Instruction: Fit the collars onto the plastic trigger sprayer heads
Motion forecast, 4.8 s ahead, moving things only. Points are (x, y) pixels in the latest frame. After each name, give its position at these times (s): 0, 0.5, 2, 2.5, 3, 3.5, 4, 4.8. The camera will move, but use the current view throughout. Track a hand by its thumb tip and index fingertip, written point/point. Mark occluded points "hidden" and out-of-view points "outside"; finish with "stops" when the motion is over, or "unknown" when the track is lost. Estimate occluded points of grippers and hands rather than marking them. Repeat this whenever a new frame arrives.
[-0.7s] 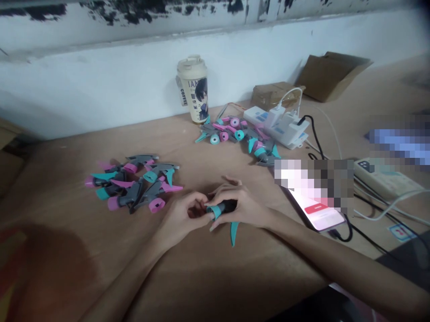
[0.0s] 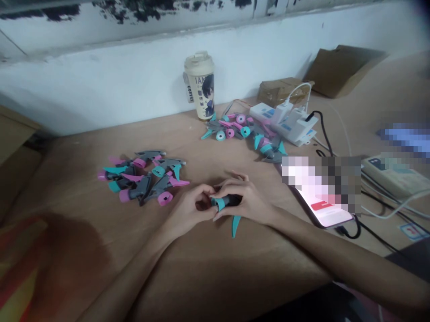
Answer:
grey trigger sprayer head with teal collar: (229, 201) (230, 198) (228, 195) (228, 191) (228, 191) (230, 190) (230, 192) (231, 194)
left hand: (218, 209)/(216, 201) (222, 203)/(218, 197) (210, 196)/(212, 199) (211, 191)/(212, 195) (212, 193)/(208, 194) (214, 196)/(215, 192) (216, 195)/(216, 195) (220, 198)/(221, 200)
right hand: (216, 221)/(214, 201) (216, 214)/(216, 198) (218, 198)/(217, 191) (214, 202)/(217, 185) (214, 203)/(215, 186) (215, 204)/(217, 186) (216, 200)/(217, 187) (216, 200)/(216, 191)

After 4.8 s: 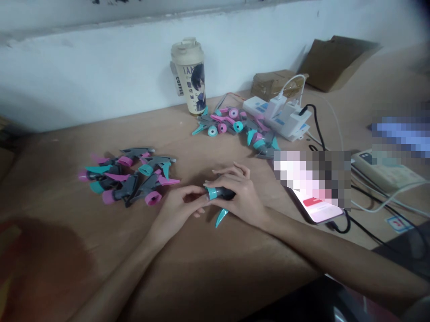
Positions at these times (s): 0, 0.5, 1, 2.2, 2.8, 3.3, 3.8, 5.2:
grey trigger sprayer head with teal collar: (222, 193) (220, 193) (220, 196) (139, 183) stops
pile of pink and teal sprayer heads: (236, 127) (236, 127) (236, 127) (236, 127) (236, 127) (236, 122) (230, 128) (224, 138)
left hand: (210, 198)/(212, 199) (208, 198)/(207, 198) (206, 197)/(207, 202) (131, 179)/(122, 170) (225, 93)/(210, 87) (227, 111)/(216, 109) (217, 111)/(213, 111) (236, 119)/(229, 117)
right hand: (206, 200)/(206, 190) (207, 200)/(208, 190) (206, 202)/(209, 193) (213, 186)/(219, 178) (237, 149)/(247, 137) (235, 140)/(254, 124) (221, 150)/(237, 130) (216, 152)/(243, 125)

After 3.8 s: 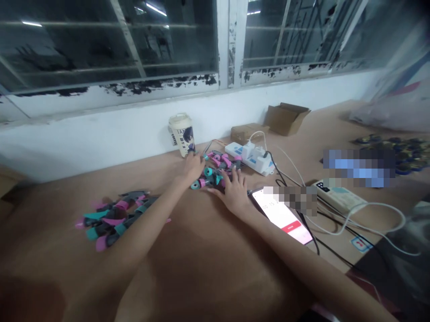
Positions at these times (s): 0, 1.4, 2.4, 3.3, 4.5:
grey trigger sprayer head with teal collar: hidden hidden (196, 192) (210, 228) (221, 227)
pile of pink and teal sprayer heads: (217, 171) (212, 179) (216, 176) (219, 180) (219, 180)
left hand: (206, 159)/(203, 158) (221, 164)/(216, 161) (203, 193)/(201, 185) (199, 230)/(202, 224) (188, 232)/(194, 228)
right hand: (210, 189)/(223, 172) (206, 192)/(227, 167) (211, 176)/(217, 167) (203, 237)/(200, 217) (214, 229)/(212, 221)

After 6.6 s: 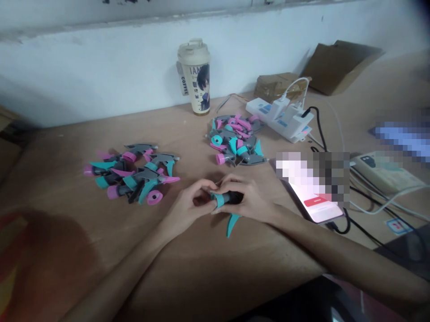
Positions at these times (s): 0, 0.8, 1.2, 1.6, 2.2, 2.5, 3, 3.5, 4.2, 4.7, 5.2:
left hand: (219, 201)/(218, 192) (220, 200)/(215, 193) (220, 197)/(213, 192) (219, 200)/(215, 193) (219, 196)/(218, 192) (210, 189)/(208, 186) (216, 205)/(217, 192) (217, 202)/(218, 192) (213, 205)/(218, 193) (211, 206)/(218, 192) (212, 198)/(218, 191)
right hand: (215, 212)/(215, 197) (218, 204)/(213, 193) (217, 204)/(214, 194) (216, 207)/(214, 196) (215, 206)/(213, 190) (217, 201)/(222, 184) (217, 211)/(209, 194) (217, 206)/(211, 193) (218, 206)/(211, 195) (219, 206)/(212, 194) (221, 200)/(212, 192)

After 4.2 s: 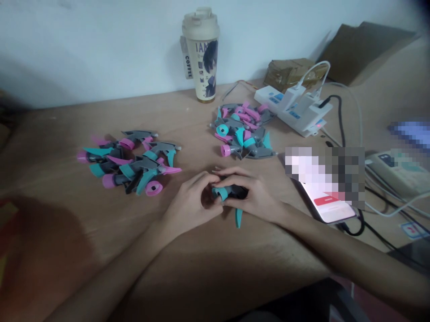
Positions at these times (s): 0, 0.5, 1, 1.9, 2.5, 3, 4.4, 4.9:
grey trigger sprayer head with teal collar: (231, 191) (230, 192) (231, 191) (233, 185) (235, 181) (235, 182) (232, 190) (232, 191)
small white gasket ring: hidden hidden hidden (204, 187) (200, 186) (202, 182) (220, 191) (219, 191)
left hand: (215, 199)/(221, 187) (213, 200)/(222, 186) (215, 192)/(222, 185) (213, 191)/(220, 181) (204, 180)/(215, 180) (204, 182)/(210, 181) (215, 193)/(216, 197) (213, 194)/(214, 196)
right hand: (221, 201)/(215, 188) (222, 200)/(215, 187) (224, 195)/(216, 186) (221, 193)/(222, 178) (220, 192)/(225, 172) (220, 193)/(224, 173) (220, 212)/(220, 187) (219, 212)/(219, 188)

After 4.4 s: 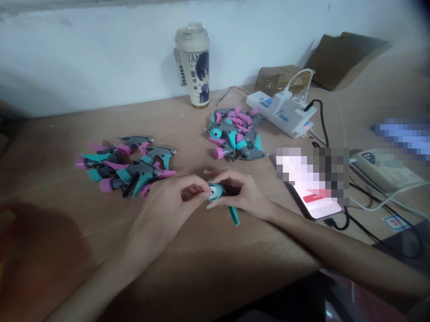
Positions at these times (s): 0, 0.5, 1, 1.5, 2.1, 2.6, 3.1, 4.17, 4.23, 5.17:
grey trigger sprayer head with teal collar: (224, 191) (224, 191) (224, 192) (225, 191) (226, 193) (224, 192) (219, 192) (225, 207) (222, 208) (117, 182)
left hand: (208, 193)/(209, 197) (206, 194)/(208, 197) (207, 196)/(205, 201) (207, 194)/(205, 201) (208, 196)/(209, 200) (211, 196)/(206, 199) (206, 184)/(202, 191) (222, 199)/(223, 205) (225, 204)/(221, 205) unknown

